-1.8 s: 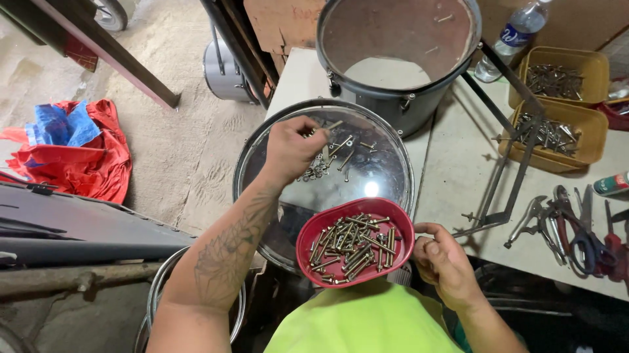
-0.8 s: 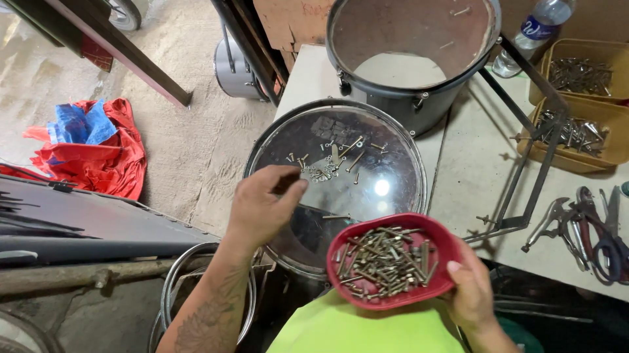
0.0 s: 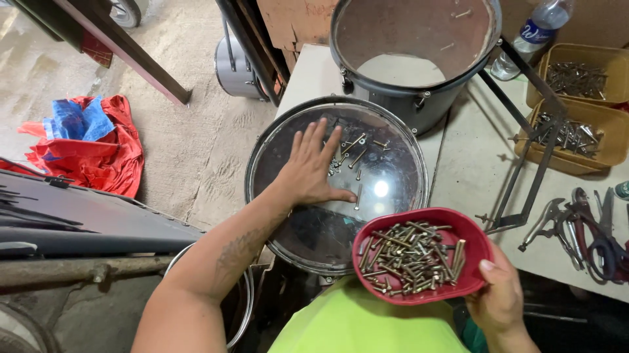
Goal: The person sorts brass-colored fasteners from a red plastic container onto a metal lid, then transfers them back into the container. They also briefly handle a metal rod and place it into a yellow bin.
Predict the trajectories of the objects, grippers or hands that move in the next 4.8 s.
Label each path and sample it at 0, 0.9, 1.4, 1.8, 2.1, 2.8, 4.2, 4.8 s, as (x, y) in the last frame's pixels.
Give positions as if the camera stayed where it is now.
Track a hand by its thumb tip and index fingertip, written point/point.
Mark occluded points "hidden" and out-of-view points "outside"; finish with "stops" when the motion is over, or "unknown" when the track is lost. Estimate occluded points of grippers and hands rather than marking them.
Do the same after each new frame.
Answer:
red plastic container of screws: (422, 256) (394, 259) (392, 258) stops
small pile of screws and washers: (337, 162) (361, 165) (362, 179) (363, 190) (346, 182) (358, 177) (358, 178) (345, 173)
left hand: (355, 201)/(339, 126) (373, 176)/(368, 144) (391, 201)/(401, 150) (379, 193)/(383, 176) (346, 219)/(354, 152) (370, 178)/(366, 167) (370, 172)/(353, 174) (427, 225)/(403, 232)
right hand: (481, 263)/(464, 228) (451, 261)/(437, 233) (450, 259)/(435, 232) (449, 258)/(435, 232) (449, 258)/(435, 230) (449, 258)/(434, 230) (449, 259)/(433, 234) (440, 253)/(428, 232)

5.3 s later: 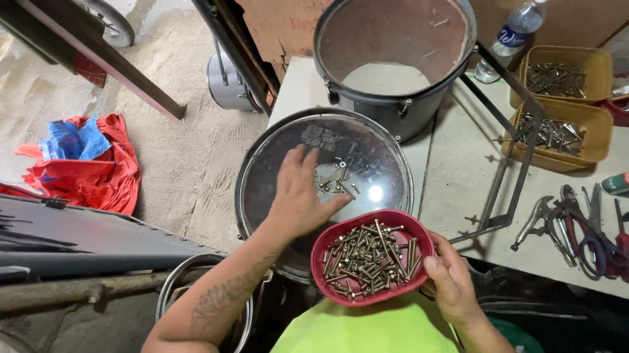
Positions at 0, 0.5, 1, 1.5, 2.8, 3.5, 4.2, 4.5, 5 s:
small pile of screws and washers: (333, 181) (339, 167) hidden hidden hidden hidden (321, 179) (328, 190) (320, 179)
left hand: (350, 196)/(317, 150) (362, 176)/(358, 155) (359, 177)/(345, 175) (353, 173)/(343, 179) (355, 178)/(340, 175) (343, 149)/(323, 168) (300, 195)/(340, 182) (315, 192)/(323, 193) (317, 184)/(322, 178)

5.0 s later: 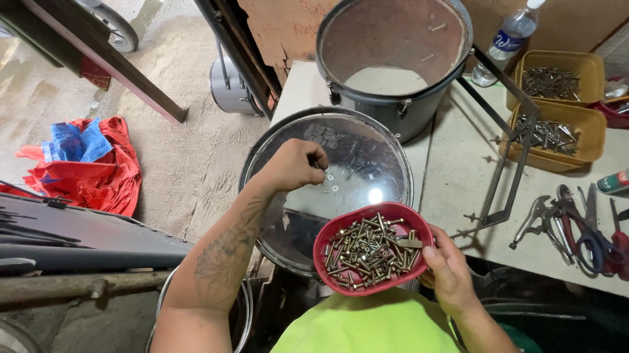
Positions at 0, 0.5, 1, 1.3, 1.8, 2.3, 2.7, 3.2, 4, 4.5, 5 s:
small pile of screws and washers: (322, 173) (319, 178) (333, 188) (326, 185) (324, 187) (324, 187) (329, 187) hidden hidden (326, 178) (327, 190)
left hand: (319, 178)/(324, 172) (293, 183)/(322, 146) (316, 187)/(331, 187) (316, 177)/(322, 179) (314, 174)/(330, 153) (296, 177)/(327, 153) (326, 218)/(347, 183) (319, 189)/(334, 188) (344, 211)/(363, 198) (308, 190)/(334, 180) (318, 189)/(323, 189)

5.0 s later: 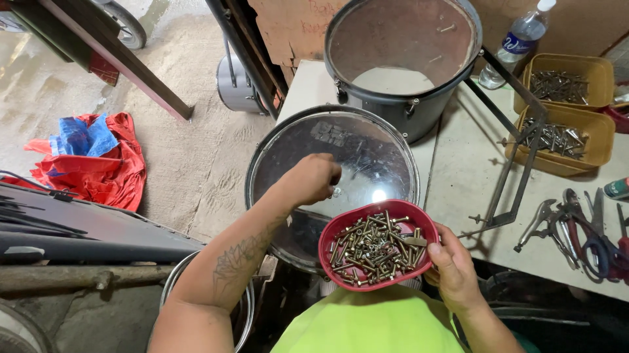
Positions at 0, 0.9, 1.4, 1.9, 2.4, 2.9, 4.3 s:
red plastic container of screws: (378, 246) (378, 246) (378, 245) (378, 246) (401, 245) (399, 243) (387, 240)
small pile of screws and washers: (334, 187) (332, 188) (328, 185) (325, 182) (321, 178) hidden (328, 180)
flat metal key-shaped piece: (415, 241) (414, 241) (414, 240) (415, 241) (434, 239) (432, 238) (422, 234)
left hand: (325, 186)/(330, 186) (326, 203)/(341, 194) (318, 186)/(328, 190) (344, 204)/(360, 196) (312, 229)/(314, 222) (301, 191)/(337, 175) (319, 193)/(334, 187)
right hand: (431, 246)/(420, 224) (431, 246)/(420, 226) (432, 246)/(419, 227) (431, 247)/(420, 228) (456, 246)/(443, 223) (454, 243)/(441, 223) (441, 239)/(430, 220)

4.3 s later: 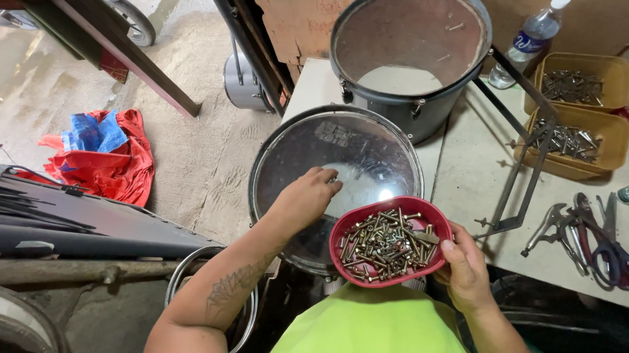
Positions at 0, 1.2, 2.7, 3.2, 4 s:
red plastic container of screws: (390, 242) (391, 242) (391, 242) (402, 247) (401, 247)
small pile of screws and washers: (331, 181) (327, 184) (327, 185) (332, 200) (332, 190)
left hand: (322, 194)/(338, 188) (318, 182)/(325, 181) (323, 190)/(320, 189) (334, 206)/(339, 197) (330, 193)/(337, 186)
right hand: (445, 244)/(435, 223) (445, 244)/(433, 222) (446, 244)/(434, 225) (458, 251)/(446, 232) (456, 249)/(445, 231)

